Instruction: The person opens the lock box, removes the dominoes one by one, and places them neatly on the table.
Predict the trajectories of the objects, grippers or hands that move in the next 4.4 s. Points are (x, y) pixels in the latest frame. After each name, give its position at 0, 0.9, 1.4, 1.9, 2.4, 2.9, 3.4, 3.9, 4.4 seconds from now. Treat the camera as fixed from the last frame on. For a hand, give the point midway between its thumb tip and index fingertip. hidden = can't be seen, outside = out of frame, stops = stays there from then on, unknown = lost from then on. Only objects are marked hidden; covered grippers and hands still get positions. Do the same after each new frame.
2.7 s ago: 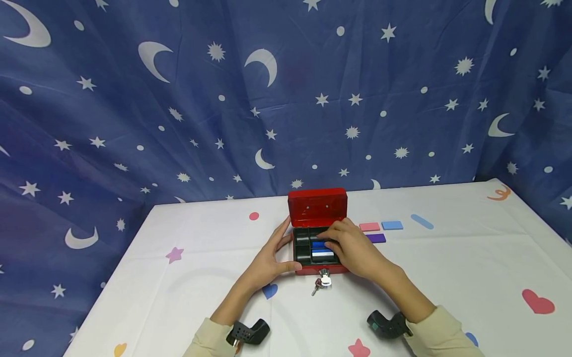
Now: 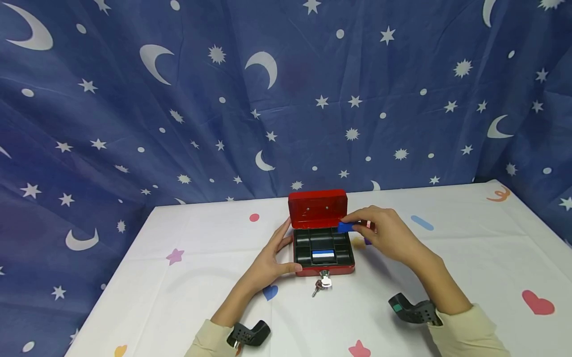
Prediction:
blue domino: (346, 227) (374, 219) (389, 222) (395, 229) (396, 238) stops
right hand: (347, 227) (376, 219) (390, 221) (395, 228) (396, 236) (397, 239) (397, 238) (398, 237) (394, 226)

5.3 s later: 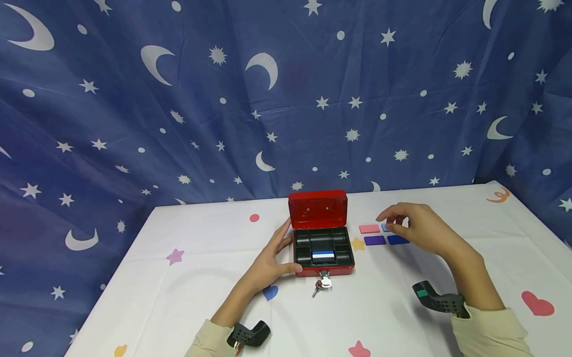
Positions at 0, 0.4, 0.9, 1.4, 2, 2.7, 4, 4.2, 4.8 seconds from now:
right hand: (381, 225) (377, 227) (374, 229) (366, 231) (354, 236) (341, 244) (325, 255) (325, 255) (322, 259)

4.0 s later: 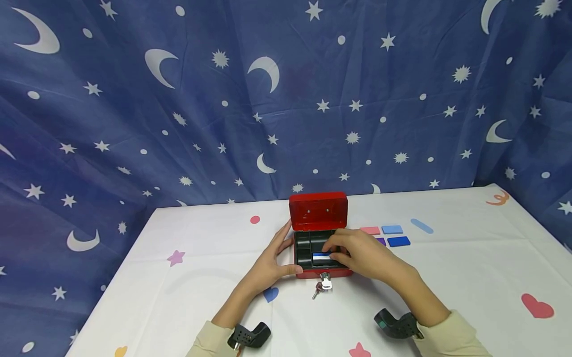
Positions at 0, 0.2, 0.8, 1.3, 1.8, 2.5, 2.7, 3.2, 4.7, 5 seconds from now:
white domino: (323, 258) (323, 258) (323, 258) (319, 258) (319, 257) (327, 246) (327, 247) (327, 246) (381, 252) (383, 249)
right hand: (326, 257) (326, 257) (323, 261) (322, 261) (322, 260) (330, 249) (330, 249) (330, 248) (381, 251) (385, 249)

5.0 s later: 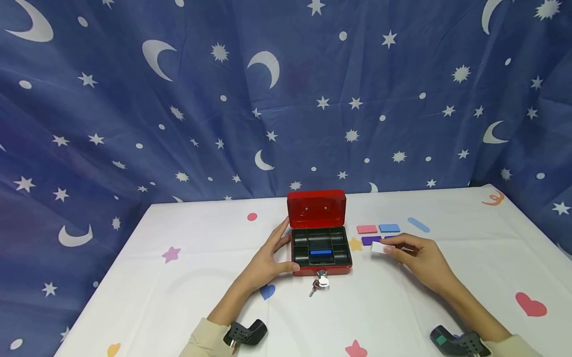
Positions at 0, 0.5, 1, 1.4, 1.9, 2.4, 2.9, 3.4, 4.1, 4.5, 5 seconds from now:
right hand: (382, 247) (379, 251) (375, 254) (375, 253) (375, 253) (375, 252) (377, 247) (348, 243) (305, 237) (304, 245) (312, 246)

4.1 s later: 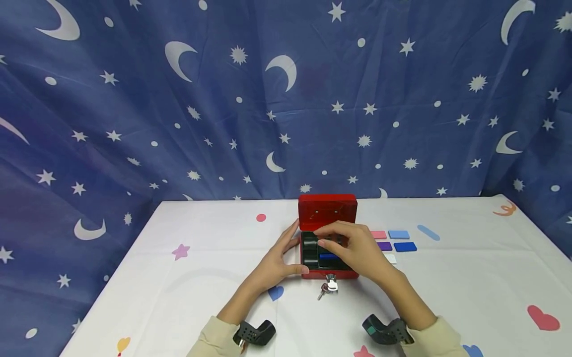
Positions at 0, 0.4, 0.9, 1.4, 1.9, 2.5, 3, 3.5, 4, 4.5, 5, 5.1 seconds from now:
right hand: (317, 240) (315, 247) (323, 249) (325, 256) (327, 260) (329, 260) (330, 260) (329, 260) (333, 253) stops

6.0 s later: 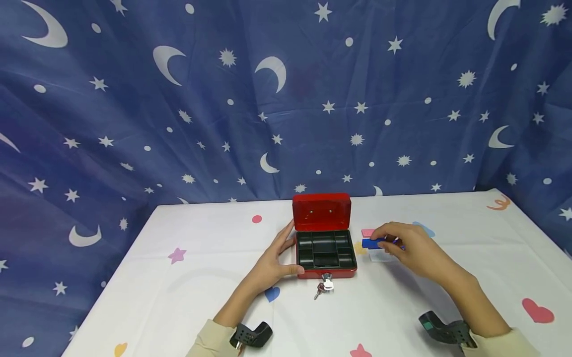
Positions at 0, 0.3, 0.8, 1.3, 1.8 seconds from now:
blue domino: (372, 243) (394, 248) (407, 257) stops
right hand: (374, 245) (397, 248) (409, 256) stops

